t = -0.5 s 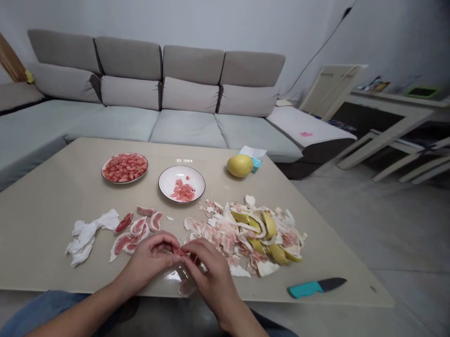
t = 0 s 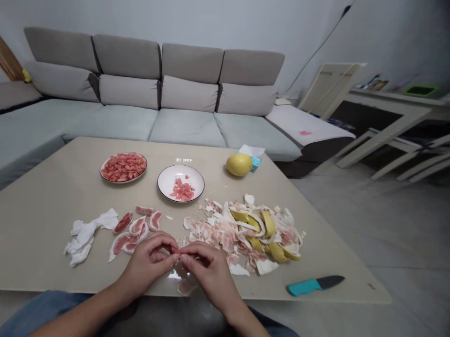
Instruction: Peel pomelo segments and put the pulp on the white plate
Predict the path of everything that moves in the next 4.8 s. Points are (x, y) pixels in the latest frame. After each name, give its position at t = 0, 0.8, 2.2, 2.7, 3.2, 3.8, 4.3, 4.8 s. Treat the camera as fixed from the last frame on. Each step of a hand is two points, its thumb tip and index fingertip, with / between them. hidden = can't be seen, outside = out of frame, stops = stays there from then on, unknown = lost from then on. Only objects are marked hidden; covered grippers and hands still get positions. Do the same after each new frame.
small piece of pink pomelo pulp: (177, 253) (173, 247) (170, 244) (174, 246) (173, 243) (174, 246) (171, 246) (173, 242)
left hand: (179, 255)/(178, 252) (172, 240)/(177, 237) (171, 246)/(173, 244) (175, 246)/(175, 245) (175, 243)/(175, 239) (176, 247)/(175, 244) (172, 239)/(173, 232) (173, 242)/(172, 237)
right hand: (180, 255)/(177, 255) (186, 243)/(182, 243) (177, 246)/(170, 242) (192, 244)/(188, 246) (185, 246)/(185, 251) (177, 247)/(176, 248) (179, 241)/(180, 240) (177, 246)/(176, 242)

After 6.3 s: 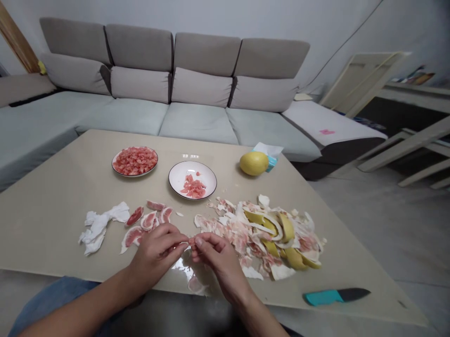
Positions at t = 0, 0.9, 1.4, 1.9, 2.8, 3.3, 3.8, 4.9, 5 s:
small piece of pink pomelo pulp: (191, 242) (184, 245) (190, 246) (189, 248) (190, 252) (188, 253) (188, 262) (182, 253) (184, 252)
left hand: (184, 243)/(191, 241) (179, 244)/(184, 247) (183, 245)/(193, 243) (180, 248)/(190, 249) (183, 248)/(192, 247) (180, 251)/(189, 253) (179, 243)/(186, 246) (183, 251)/(183, 257) (181, 252)/(184, 259)
right hand: (196, 239)/(192, 242) (189, 247)/(188, 244) (196, 246)/(193, 242) (193, 246)/(190, 243) (194, 254)/(191, 250) (192, 251)/(190, 249) (186, 265)/(187, 259) (194, 260)/(187, 254) (194, 263)/(186, 255)

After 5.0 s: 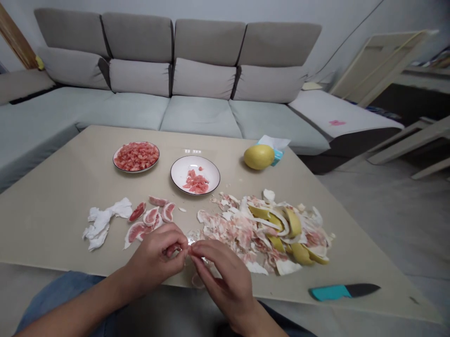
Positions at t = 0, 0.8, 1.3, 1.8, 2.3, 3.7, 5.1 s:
small piece of pink pomelo pulp: (187, 249) (189, 247) (190, 245) (191, 242) (196, 248) (194, 249) (181, 225)
left hand: (185, 248)/(187, 256) (194, 249)/(186, 254) (189, 231)/(196, 251) (194, 249)/(192, 245) (199, 252)/(196, 245) (194, 249)/(194, 248) (179, 221)/(183, 218)
right hand: (198, 259)/(189, 252) (200, 262)/(187, 251) (199, 247)/(198, 245) (202, 254)/(193, 243) (204, 252)/(195, 247) (197, 246)/(195, 252) (229, 231)/(221, 230)

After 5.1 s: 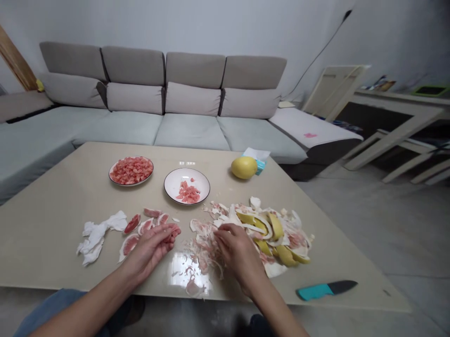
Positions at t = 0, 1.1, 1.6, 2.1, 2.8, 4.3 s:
small piece of pink pomelo pulp: (174, 232) (176, 239) (178, 182) (185, 193) (183, 260) (190, 243)
left hand: (172, 228)/(176, 225) (178, 233)/(179, 231) (184, 179)/(182, 179) (190, 192)/(188, 188) (195, 271)/(195, 262) (185, 246)/(188, 239)
right hand: (218, 236)/(211, 236) (206, 250)/(202, 248) (213, 240)/(204, 234) (216, 233)/(206, 218) (203, 210)/(197, 209) (193, 246)/(191, 245)

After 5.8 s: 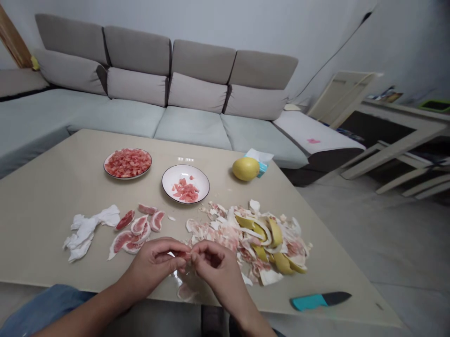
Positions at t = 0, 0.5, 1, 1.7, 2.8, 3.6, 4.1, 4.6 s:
small piece of pink pomelo pulp: (188, 255) (186, 256) (188, 264) (186, 258) (180, 258) (179, 258) (169, 241) (167, 236)
left hand: (187, 261)/(190, 253) (187, 260)/(185, 251) (188, 268)/(185, 261) (188, 261)/(186, 257) (175, 238)/(177, 236) (185, 251)/(182, 256) (168, 230)/(172, 231) (163, 221)/(170, 222)
right hand: (189, 252)/(190, 260) (195, 258)/(185, 254) (189, 262)/(189, 267) (187, 258)/(188, 264) (188, 253)/(189, 258) (196, 252)/(196, 255) (207, 252)/(204, 253) unknown

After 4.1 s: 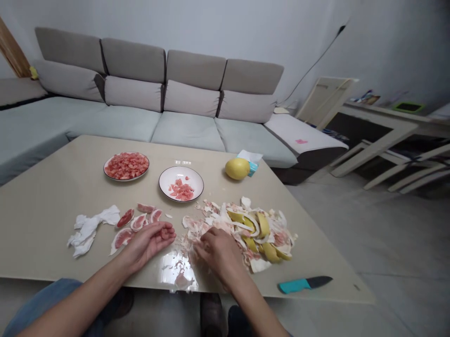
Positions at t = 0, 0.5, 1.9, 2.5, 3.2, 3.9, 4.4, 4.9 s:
small piece of pink pomelo pulp: (166, 234) (164, 230) (184, 173) hidden hidden hidden hidden hidden
red pomelo segment: (125, 218) (125, 218) (125, 218) (125, 218) (122, 213) (177, 245) (171, 243) (159, 226)
left hand: (165, 224)/(169, 225) (161, 216)/(167, 217) (193, 171)/(190, 168) (153, 207)/(154, 202) (134, 216)/(135, 211) (187, 254)/(190, 239) (181, 245)/(183, 235) (162, 224)/(162, 216)

